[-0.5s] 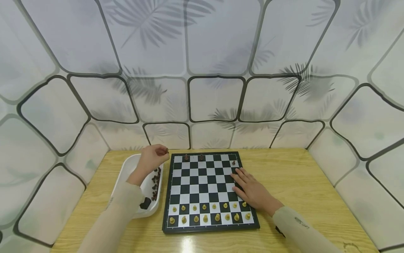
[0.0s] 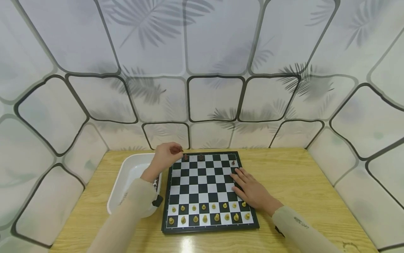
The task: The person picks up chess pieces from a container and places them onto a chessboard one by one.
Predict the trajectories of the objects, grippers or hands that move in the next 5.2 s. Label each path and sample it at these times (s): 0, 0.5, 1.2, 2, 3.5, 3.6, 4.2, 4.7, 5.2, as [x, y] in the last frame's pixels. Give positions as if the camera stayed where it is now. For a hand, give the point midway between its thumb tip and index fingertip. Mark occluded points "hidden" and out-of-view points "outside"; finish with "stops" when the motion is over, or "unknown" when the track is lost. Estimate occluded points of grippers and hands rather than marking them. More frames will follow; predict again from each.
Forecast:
dark brown chess piece: [181, 150] [195, 150] [212, 151] [221, 155] stops
left hand: [182, 151] [197, 153] [215, 154] [223, 157] [226, 156] [226, 156] [223, 153] [213, 146] [195, 148]

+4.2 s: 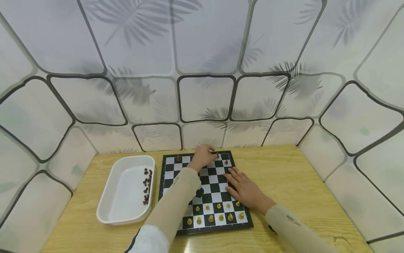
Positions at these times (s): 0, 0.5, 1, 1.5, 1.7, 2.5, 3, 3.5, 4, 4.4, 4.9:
left hand: [216, 153] [205, 146] [187, 149] [163, 150] [154, 152] [148, 167] [150, 169] [151, 170] [151, 171] [151, 170] [144, 162]

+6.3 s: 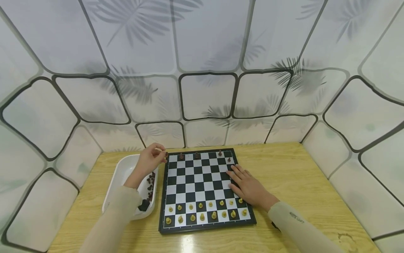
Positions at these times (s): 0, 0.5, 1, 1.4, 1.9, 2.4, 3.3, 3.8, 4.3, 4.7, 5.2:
dark brown chess piece: [166, 155] [180, 153] [192, 151] [199, 149] [207, 149] [212, 152] stops
left hand: [165, 152] [182, 150] [194, 149] [202, 148] [209, 149] [213, 150] [214, 153] [215, 153] [214, 151] [212, 144] [202, 144]

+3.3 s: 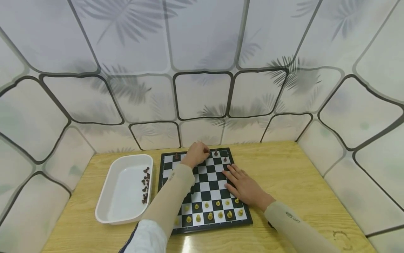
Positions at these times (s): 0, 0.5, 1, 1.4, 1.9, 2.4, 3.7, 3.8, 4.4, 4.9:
left hand: [210, 153] [211, 153] [210, 151] [208, 144] [198, 144] [182, 147] [147, 158] [146, 159] [145, 166] [146, 167]

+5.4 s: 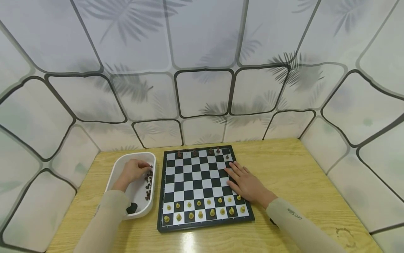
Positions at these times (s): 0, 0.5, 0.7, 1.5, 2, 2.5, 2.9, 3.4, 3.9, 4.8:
dark brown chess piece: [150, 169] [149, 168] [147, 165] [150, 152] [156, 147] [164, 147] [168, 148] [171, 149] [171, 152] [171, 155]
left hand: [150, 168] [149, 169] [147, 166] [151, 154] [158, 148] [165, 148] [169, 148] [172, 150] [172, 152] [171, 155]

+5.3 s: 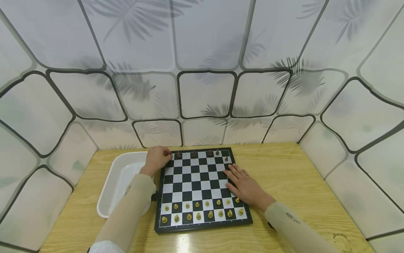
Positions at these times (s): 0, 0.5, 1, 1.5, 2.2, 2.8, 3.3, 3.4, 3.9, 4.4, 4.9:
left hand: [170, 155] [170, 153] [163, 146] [152, 152] [147, 163] [146, 169] [148, 171] [148, 171] [149, 172] [149, 171] [145, 166]

